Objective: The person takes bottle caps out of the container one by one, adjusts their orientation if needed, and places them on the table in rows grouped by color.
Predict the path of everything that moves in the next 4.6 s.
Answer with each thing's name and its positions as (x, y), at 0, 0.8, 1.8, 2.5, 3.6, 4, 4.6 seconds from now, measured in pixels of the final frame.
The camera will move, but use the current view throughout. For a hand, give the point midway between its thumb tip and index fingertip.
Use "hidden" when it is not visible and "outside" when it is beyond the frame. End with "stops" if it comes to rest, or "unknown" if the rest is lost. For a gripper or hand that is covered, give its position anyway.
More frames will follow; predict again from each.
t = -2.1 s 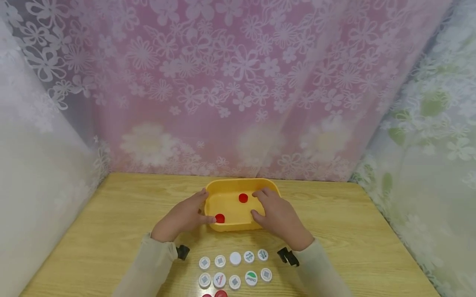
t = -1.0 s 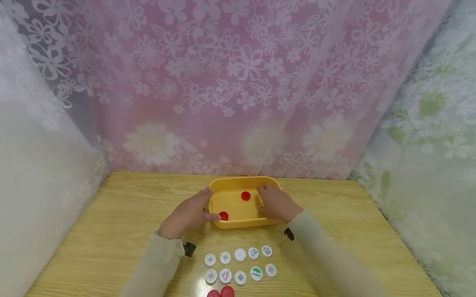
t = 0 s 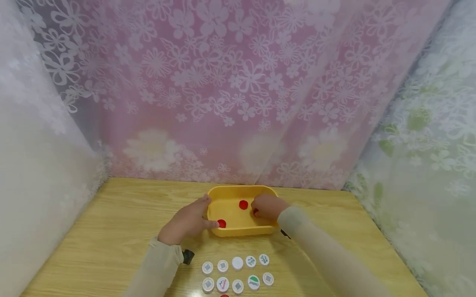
red bottle cap: (255, 211) (248, 215) outside outside hidden hidden hidden
right hand: (263, 213) (253, 219) outside outside (261, 206) (256, 209) (255, 211)

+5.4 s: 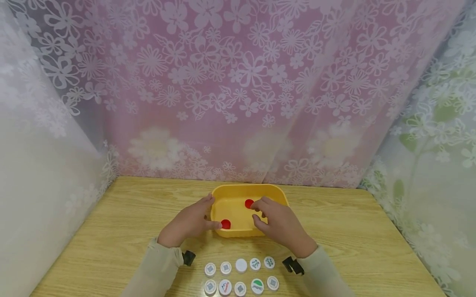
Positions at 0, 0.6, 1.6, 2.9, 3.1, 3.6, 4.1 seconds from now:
red bottle cap: (249, 203) (249, 203) hidden (252, 234) (259, 233) (251, 243) outside
right hand: (257, 214) (259, 211) (251, 206) (253, 236) (257, 233) (253, 250) outside

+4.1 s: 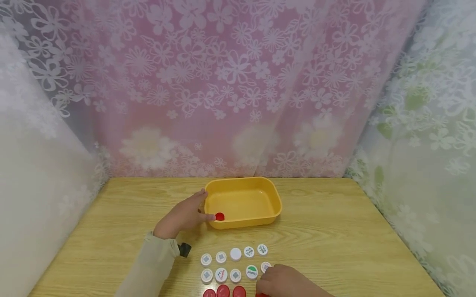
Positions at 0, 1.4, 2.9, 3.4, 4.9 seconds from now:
red bottle cap: (261, 295) (254, 287) stops
right hand: outside (245, 205) (224, 218) (217, 217) (219, 211)

